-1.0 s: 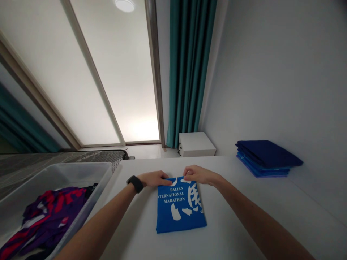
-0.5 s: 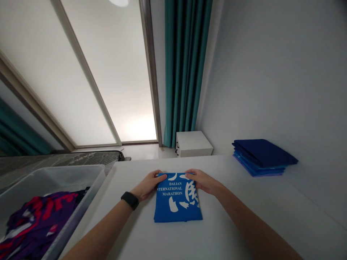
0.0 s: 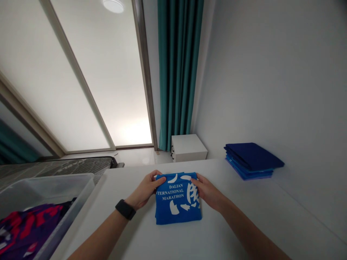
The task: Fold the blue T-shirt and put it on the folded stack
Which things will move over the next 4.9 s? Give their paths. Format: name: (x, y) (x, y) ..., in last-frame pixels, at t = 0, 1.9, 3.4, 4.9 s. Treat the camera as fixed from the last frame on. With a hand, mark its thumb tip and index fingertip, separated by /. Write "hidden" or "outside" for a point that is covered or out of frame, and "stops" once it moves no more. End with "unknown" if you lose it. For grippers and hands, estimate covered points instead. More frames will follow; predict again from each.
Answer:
blue marathon T-shirt with white print: (178, 198) (252, 176) (275, 178) (262, 172)
left hand: (168, 177)/(163, 180) (235, 155)/(225, 152) (248, 164)/(253, 152) (256, 190)/(249, 165)
right hand: (189, 178)/(187, 177) (284, 178)/(286, 171) outside/(324, 191) (322, 213)/(299, 181)

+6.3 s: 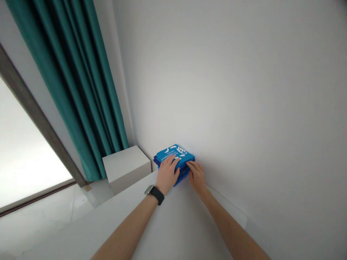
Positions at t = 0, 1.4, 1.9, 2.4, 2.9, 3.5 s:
left hand: (178, 168)/(181, 160) (178, 169)/(181, 164) (178, 169)/(181, 164) (179, 171)/(183, 163) (178, 171)/(183, 164) (170, 164)/(167, 156)
right hand: (191, 170)/(184, 162) (189, 161)/(186, 159) (185, 160)/(183, 160) (193, 161)/(188, 160) (187, 161)/(183, 159) (192, 164)/(185, 161)

